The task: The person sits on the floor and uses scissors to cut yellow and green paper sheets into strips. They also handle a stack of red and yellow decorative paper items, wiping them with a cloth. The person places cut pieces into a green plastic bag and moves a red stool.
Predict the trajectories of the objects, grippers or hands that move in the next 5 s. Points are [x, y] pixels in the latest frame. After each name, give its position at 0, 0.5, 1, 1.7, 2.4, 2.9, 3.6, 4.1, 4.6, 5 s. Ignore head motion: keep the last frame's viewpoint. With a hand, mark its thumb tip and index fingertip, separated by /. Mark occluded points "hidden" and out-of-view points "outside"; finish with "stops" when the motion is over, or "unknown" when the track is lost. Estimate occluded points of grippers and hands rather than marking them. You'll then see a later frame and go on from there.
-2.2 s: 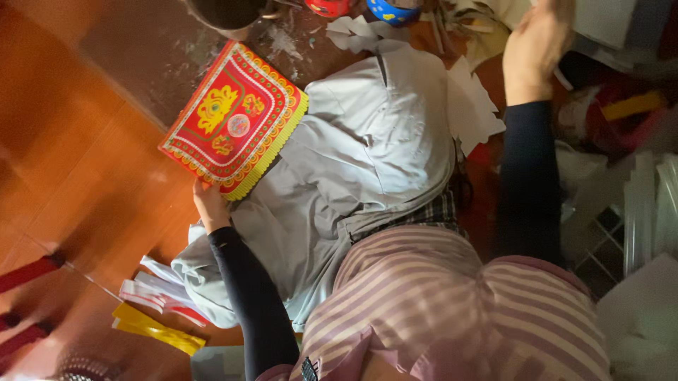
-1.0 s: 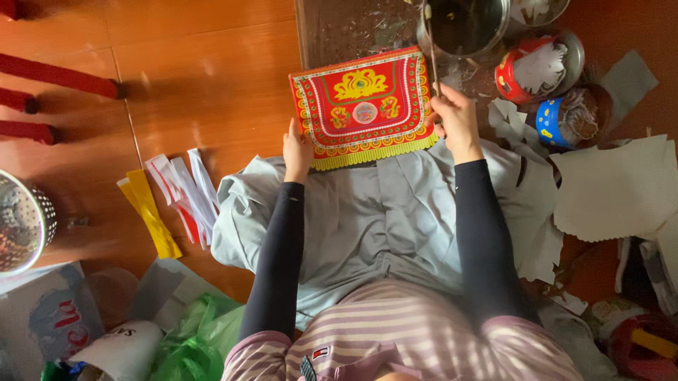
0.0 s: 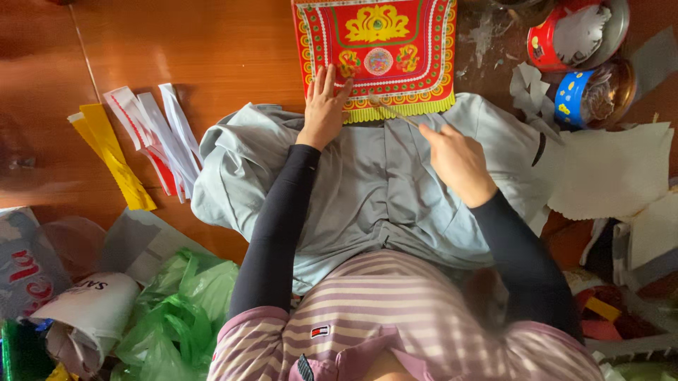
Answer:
wooden glue brush: [394, 112] [410, 39] [500, 4] outside stops
grey scalloped paper cutout: hidden hidden hidden hidden hidden hidden hidden [494, 62] [570, 44] [432, 99]
left hand: [346, 115]/[352, 79] [345, 116]/[351, 78] [366, 139]/[378, 114] [389, 175]/[397, 144] [391, 177]/[399, 145] [392, 179]/[401, 146] [389, 177]/[397, 144] [391, 176]/[400, 143] [391, 175]/[398, 141] [409, 124]/[403, 81]
right hand: [435, 135]/[422, 122] [431, 82]/[427, 59] [511, 28]/[513, 4] [447, 51]/[458, 28] [469, 46]/[469, 44] [427, 20]/outside [505, 73]/[520, 68] [494, 61]/[507, 60] [558, 51]/[559, 54] [452, 100]/[450, 95]

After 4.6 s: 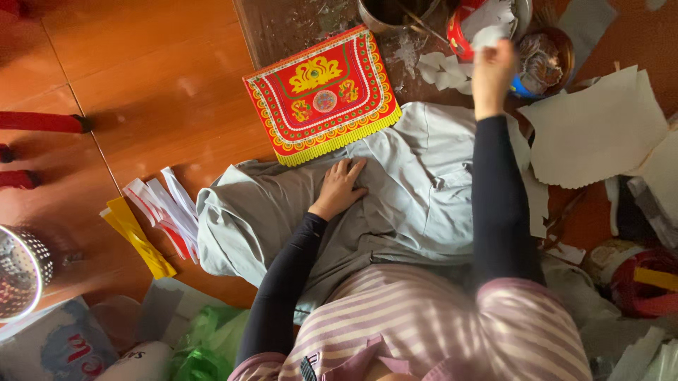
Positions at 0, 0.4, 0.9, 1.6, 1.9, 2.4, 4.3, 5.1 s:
grey scalloped paper cutout: [487, 38] [368, 115] [322, 104] [332, 68] [331, 66] [332, 68] [316, 98] [316, 98]
large red paper horse: [40, 122] [40, 122] [40, 122] [40, 122] [40, 122] [40, 122] [40, 122] [70, 130]
left hand: [365, 191]/[362, 158] [358, 140]/[343, 106] [313, 93]/[315, 88] [337, 71]/[330, 41] [344, 75]/[329, 41] [342, 76]/[330, 43] [100, 113]/[93, 102] unknown
right hand: [480, 47]/[482, 49] [385, 111]/[384, 107] [343, 130]/[337, 119] [347, 93]/[347, 81] [353, 99]/[360, 90] [336, 138]/[335, 116] [305, 102]/[306, 75] [313, 103]/[314, 83]

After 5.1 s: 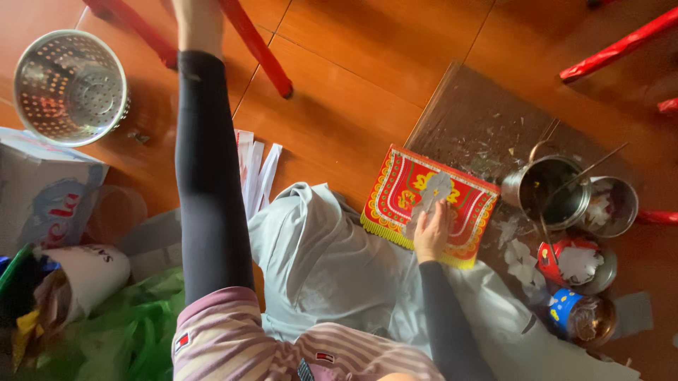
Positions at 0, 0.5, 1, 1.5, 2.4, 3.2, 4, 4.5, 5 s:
wooden glue brush: [543, 225] [543, 225] [553, 214] [535, 203] [390, 153] [382, 140] [399, 138] [408, 136] [534, 109]
large red paper horse: [277, 85] [300, 124] [310, 127] [363, 76] [378, 48] [385, 57] [364, 46] [371, 53] [353, 48]
right hand: [424, 211]/[439, 200] [474, 209]/[479, 203] [560, 238]/[558, 226] [520, 239]/[520, 226] [405, 140]/[399, 119] [407, 179]/[403, 170] [418, 169]/[421, 171] [419, 166]/[410, 161] [503, 150]/[503, 140]

